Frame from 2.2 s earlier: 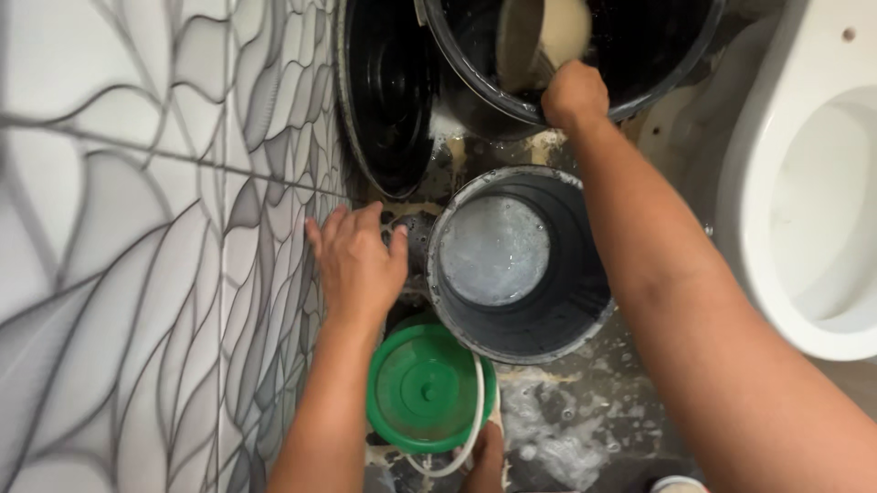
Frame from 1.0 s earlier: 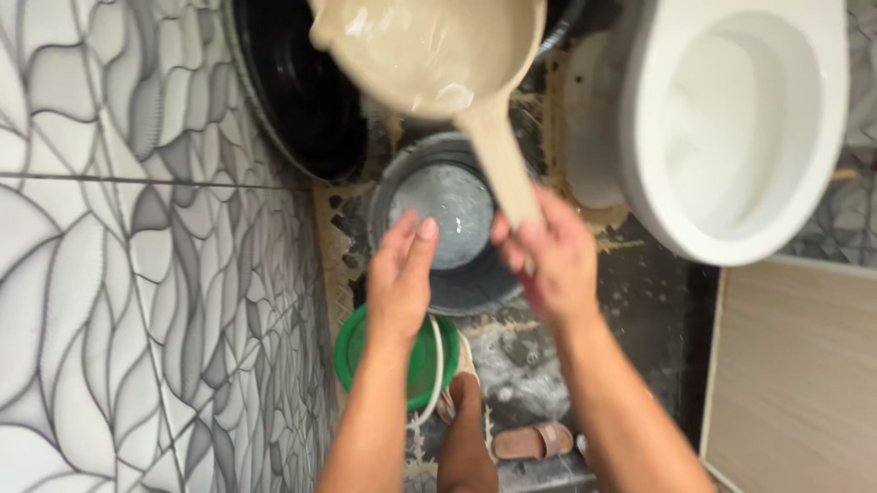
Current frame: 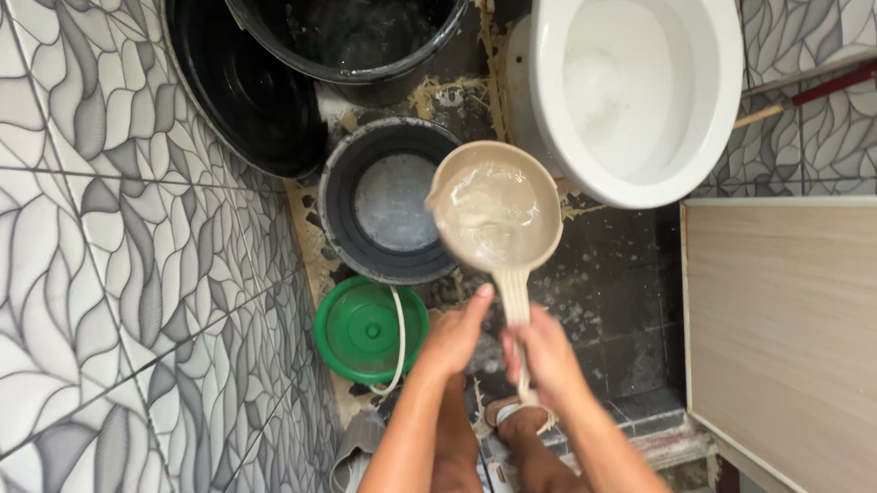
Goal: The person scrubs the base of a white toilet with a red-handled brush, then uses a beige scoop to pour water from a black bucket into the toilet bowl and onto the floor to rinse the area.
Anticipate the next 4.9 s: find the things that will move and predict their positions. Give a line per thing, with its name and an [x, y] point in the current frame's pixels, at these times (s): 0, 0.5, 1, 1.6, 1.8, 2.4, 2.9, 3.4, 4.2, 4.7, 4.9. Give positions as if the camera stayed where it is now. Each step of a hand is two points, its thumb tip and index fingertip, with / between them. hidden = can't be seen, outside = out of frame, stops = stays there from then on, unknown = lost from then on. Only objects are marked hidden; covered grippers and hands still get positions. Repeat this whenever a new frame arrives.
beige plastic water scoop: [497, 219] [544, 106] [584, 230] [570, 293] [567, 272] [602, 321] [685, 181] [691, 114] [331, 11] [344, 55] [343, 67]
left hand: [484, 294]/[482, 316] [392, 325]/[391, 330] [419, 313]/[413, 316] [470, 321]/[452, 318] [475, 325]/[456, 320] [454, 317]/[438, 311] [453, 277]/[432, 268] [402, 289]/[392, 287] [290, 232]/[283, 232] [265, 235]/[257, 231] [255, 246]/[245, 242]
right hand: [514, 331]/[512, 325] [549, 170]/[544, 174] [591, 329]/[589, 333] [574, 361]/[571, 366] [570, 359]/[568, 358] [594, 397]/[585, 400] [656, 274]/[669, 268] [655, 250]/[674, 227] [368, 94]/[372, 81] [374, 74]/[381, 72] [371, 84]/[375, 81]

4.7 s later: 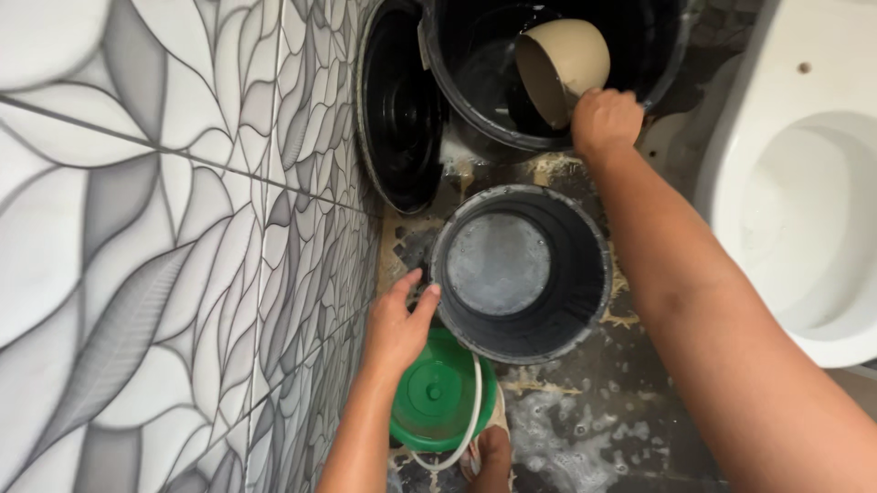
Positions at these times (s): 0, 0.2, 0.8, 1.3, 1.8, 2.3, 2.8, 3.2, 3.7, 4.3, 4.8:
beige plastic water scoop: [563, 71] [547, 81] [509, 41] [687, 23] outside outside outside outside [554, 376] [557, 267] [704, 31]
left hand: [434, 287]/[415, 269] [411, 290]/[394, 274] [419, 289]/[403, 273] [459, 330]/[439, 301] [634, 448]/[604, 397] [658, 482]/[624, 429] [666, 471]/[631, 419] [675, 481]/[632, 420] [576, 440]/[612, 434] [590, 353]/[606, 330] [692, 330]/[668, 311]
right hand: [594, 105]/[600, 104] [574, 111]/[577, 106] [550, 94]/[559, 86] [700, 169]/[708, 143] outside outside outside outside outside [677, 451]/[665, 453] [797, 206]/[789, 157]

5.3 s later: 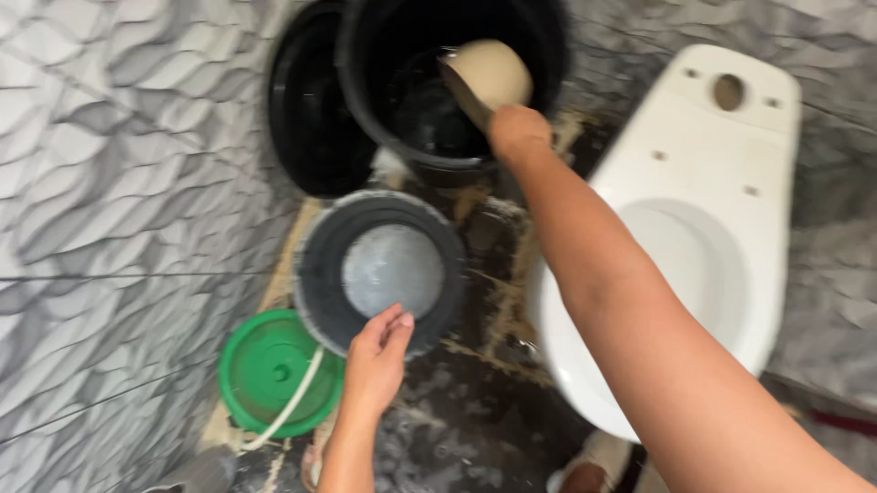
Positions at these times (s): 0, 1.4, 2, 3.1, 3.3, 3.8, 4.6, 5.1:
beige plastic water scoop: [486, 82] [535, 39] outside outside outside outside outside [662, 66]
left hand: [409, 319]/[402, 307] [424, 320]/[420, 297] [550, 363]/[536, 338] [588, 330]/[562, 310] [589, 328]/[563, 309] [582, 328]/[558, 310] [559, 338]/[538, 319] [511, 337]/[498, 319]
right hand: [504, 127]/[504, 128] [577, 156]/[576, 166] [864, 287]/[847, 294] outside outside outside [873, 199]/outside [687, 179]/[698, 165]

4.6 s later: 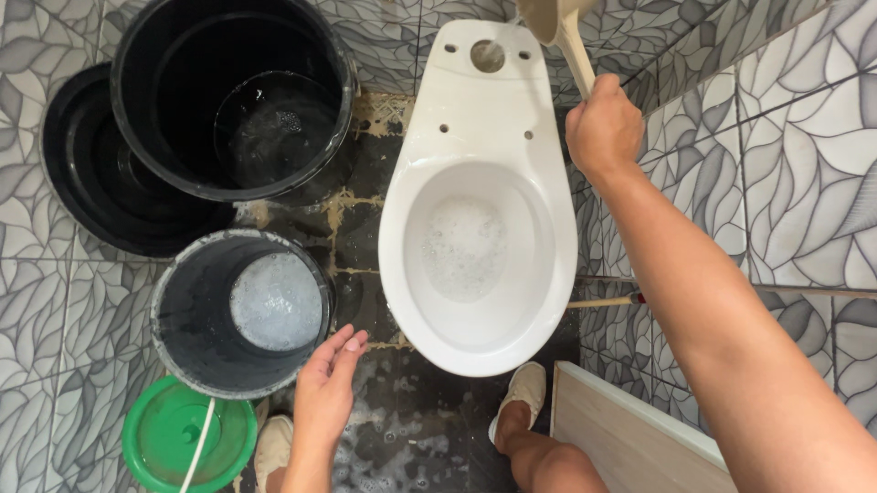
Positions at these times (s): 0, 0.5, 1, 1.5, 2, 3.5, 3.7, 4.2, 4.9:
beige plastic water scoop: [558, 19] [341, 73] [247, 120] [281, 131] [252, 144] [615, 140] [607, 139] [572, 219] [472, 278]
left hand: [354, 343]/[352, 328] [317, 360]/[319, 343] [216, 392]/[223, 379] [225, 380]/[232, 368] [227, 382]/[234, 368] [403, 379]/[400, 355] [417, 363]/[413, 339] [363, 398]/[365, 371] [336, 437]/[339, 408]
right hand: [582, 102]/[597, 91] [420, 155]/[427, 137] [307, 147]/[308, 140] [326, 155]/[327, 150] [277, 126]/[276, 133] [629, 207]/[624, 218] [625, 216]/[620, 226] [604, 325]/[593, 324] [545, 384]/[538, 371]

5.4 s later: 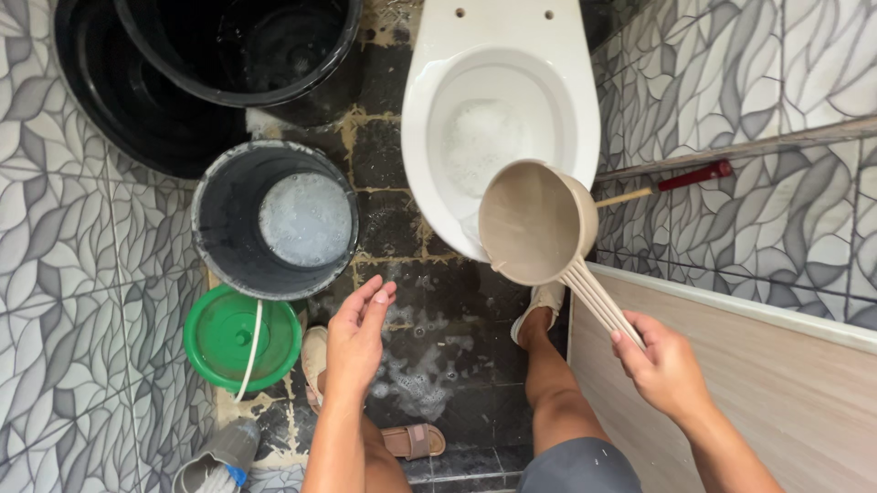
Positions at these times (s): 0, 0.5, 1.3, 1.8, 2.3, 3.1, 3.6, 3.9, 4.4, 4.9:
beige plastic water scoop: [539, 229] [631, 200] [569, 124] outside outside [247, 23] outside outside [533, 75] [630, 79]
left hand: [382, 295]/[381, 278] [415, 282]/[412, 265] [407, 263]/[404, 249] [307, 256]/[310, 243] [224, 193]/[228, 187] [226, 185]/[228, 179] [247, 196]/[248, 186] [264, 172]/[267, 161] [378, 238]/[376, 227] [389, 250]/[386, 241]
right hand: [615, 334]/[609, 320] [671, 317]/[682, 303] [595, 264]/[587, 261] [413, 100]/[400, 120] [279, 16]/[286, 12] [266, 4]/[273, 12] outside [337, 70]/[344, 82] [589, 204]/[580, 205] [631, 211]/[641, 200]

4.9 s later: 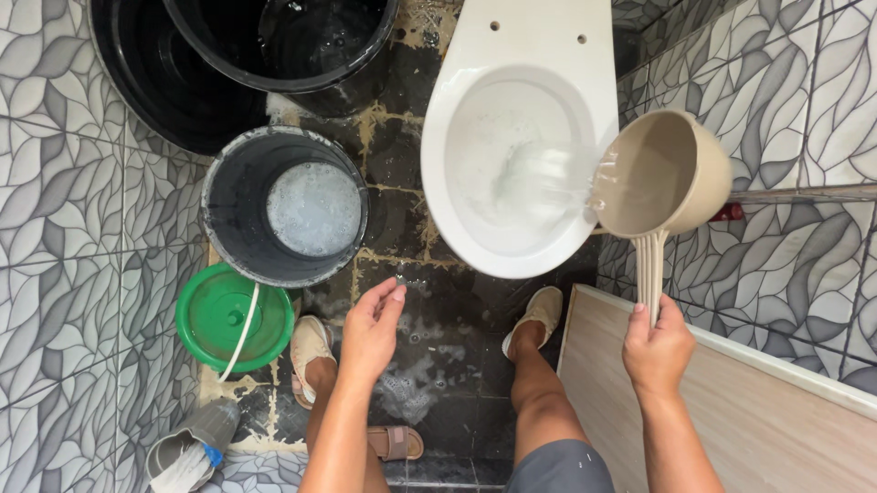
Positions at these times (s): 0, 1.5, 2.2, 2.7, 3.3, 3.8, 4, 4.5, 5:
beige plastic water scoop: [660, 181] [165, 230] [198, 226] [186, 194] [269, 143] [280, 176] [297, 202] [308, 206] [259, 156]
large black bucket: [284, 36] outside outside [270, 19] stops
left hand: [400, 294]/[396, 281] [223, 264]/[262, 267] [245, 277]/[281, 283] [247, 241]/[290, 242] [322, 221]/[375, 221] [308, 316]/[322, 311] [309, 307]/[320, 302] [318, 298]/[326, 296] [292, 303]/[303, 299]
right hand: [641, 303]/[650, 293] [320, 44]/[320, 67] outside/[392, 11] [337, 227]/[335, 231] [386, 241]/[383, 249] [374, 226]/[390, 239] [371, 249]/[385, 258] [365, 232]/[378, 241] [375, 217]/[380, 214]

